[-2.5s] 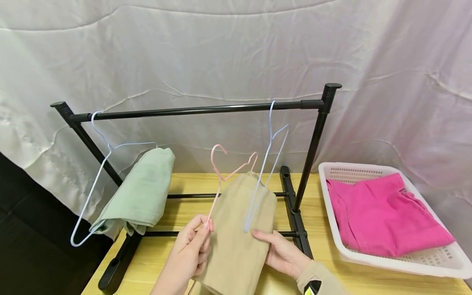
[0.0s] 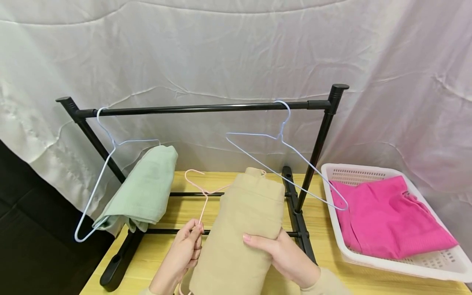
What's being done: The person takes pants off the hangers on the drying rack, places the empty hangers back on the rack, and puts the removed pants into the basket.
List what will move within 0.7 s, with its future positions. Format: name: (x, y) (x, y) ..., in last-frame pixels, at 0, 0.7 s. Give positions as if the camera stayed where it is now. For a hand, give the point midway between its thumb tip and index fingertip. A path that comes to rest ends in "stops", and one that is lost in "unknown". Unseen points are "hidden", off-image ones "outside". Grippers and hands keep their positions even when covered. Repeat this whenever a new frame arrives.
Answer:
beige pants: (240, 234) (260, 233)
right hand: (243, 229) (265, 232)

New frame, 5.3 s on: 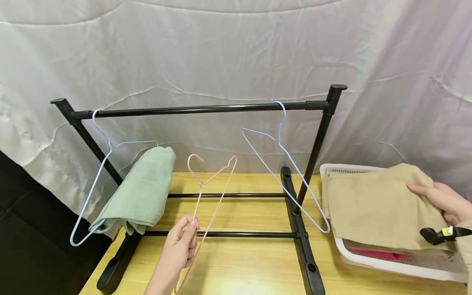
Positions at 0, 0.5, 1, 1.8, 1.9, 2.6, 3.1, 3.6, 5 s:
beige pants: hidden (386, 211) (380, 211) (397, 212) stops
pink hanger: (203, 184) (204, 186) (206, 184) (207, 180) (207, 179) (207, 171) (209, 158) (204, 136) (228, 138)
left hand: (199, 225) (200, 226) (203, 225) (204, 222) (204, 221) (205, 213) (207, 200) (205, 180) (232, 177)

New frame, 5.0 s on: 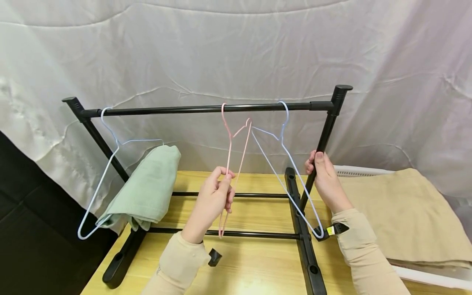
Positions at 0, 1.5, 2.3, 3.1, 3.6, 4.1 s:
mint green pants: (147, 189) (147, 189) (147, 189) (151, 182) (152, 173) hidden
light blue hanger: (119, 145) (119, 145) (119, 145) (120, 144) (120, 134) hidden
left hand: (235, 176) (133, 168) (95, 179) (112, 183) (109, 174) unknown

